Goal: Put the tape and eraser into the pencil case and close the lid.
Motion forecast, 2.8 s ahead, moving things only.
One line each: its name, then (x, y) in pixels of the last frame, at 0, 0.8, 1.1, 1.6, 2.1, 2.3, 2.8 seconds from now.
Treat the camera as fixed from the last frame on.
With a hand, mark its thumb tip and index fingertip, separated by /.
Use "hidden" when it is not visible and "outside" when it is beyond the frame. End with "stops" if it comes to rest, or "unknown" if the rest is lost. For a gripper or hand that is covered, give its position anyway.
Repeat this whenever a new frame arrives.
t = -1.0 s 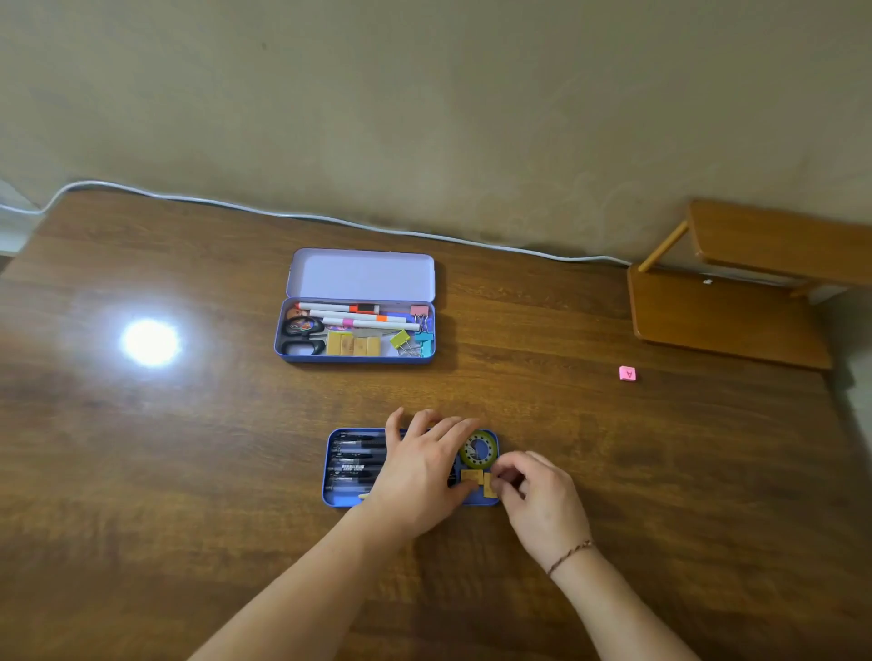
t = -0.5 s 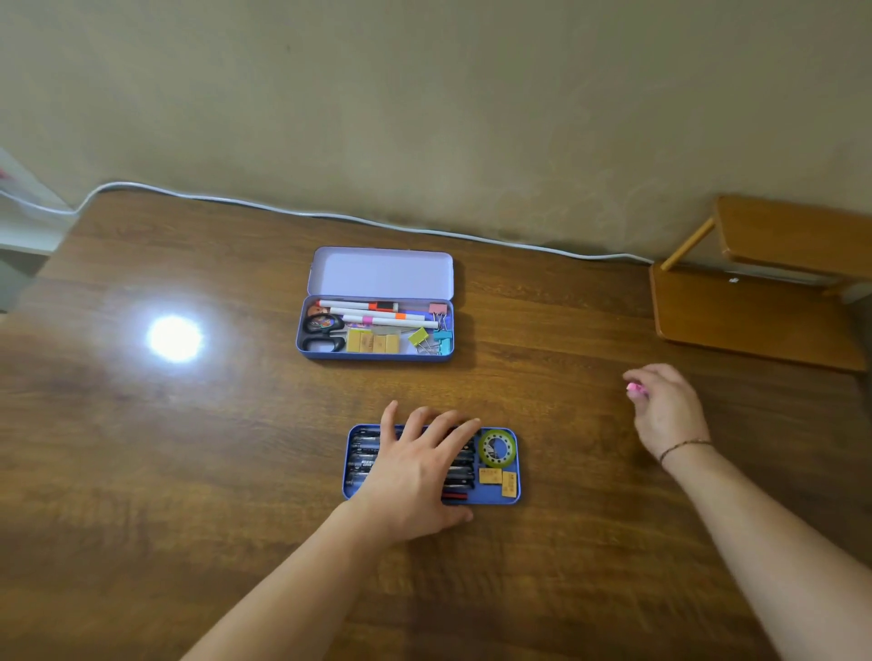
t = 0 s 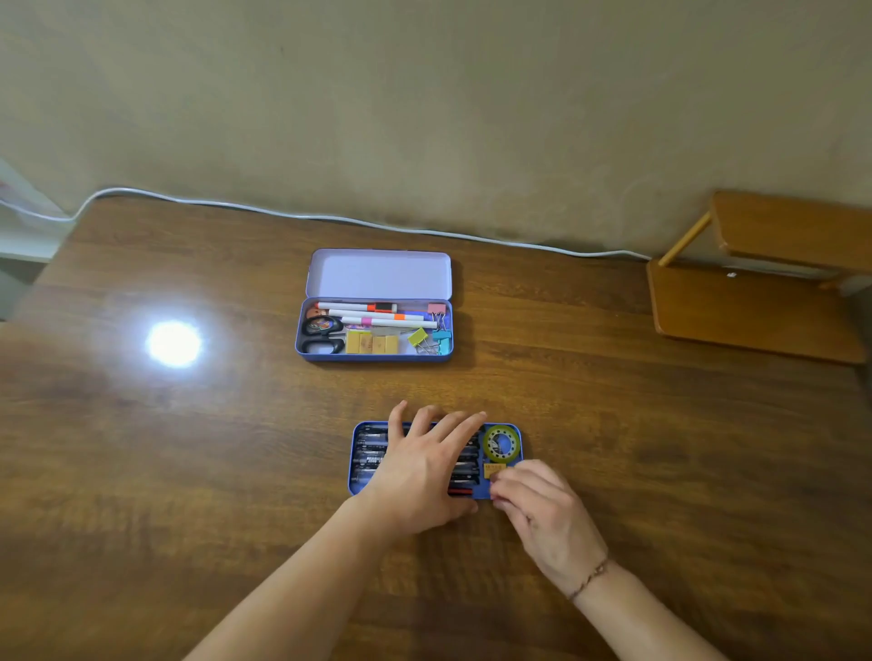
pink eraser: (582, 422) (491, 485) (453, 370) (432, 345) (428, 351) (428, 351) hidden
blue inner tray with pens: (436, 461) (425, 454) (381, 340) (367, 314) (366, 319) (365, 318) hidden
tin pencil case with hinged lid: (377, 307) (377, 307) (377, 307) (377, 307) (377, 307) (383, 304) (389, 339)
yellow eraser: (510, 480) (510, 480) (473, 366) (448, 341) (442, 344) (442, 344) hidden
left hand: (481, 500)/(484, 406) (390, 490)/(389, 400) (346, 377)/(341, 289) (337, 349)/(333, 275) (335, 351)/(329, 280) (300, 256)/(296, 249) (334, 324)/(330, 309)
right hand: (497, 509)/(490, 493) (511, 445)/(512, 439) (475, 339)/(474, 333) (453, 319)/(453, 312) (450, 324)/(452, 310) (443, 258)/(455, 266) (431, 346)/(439, 333)

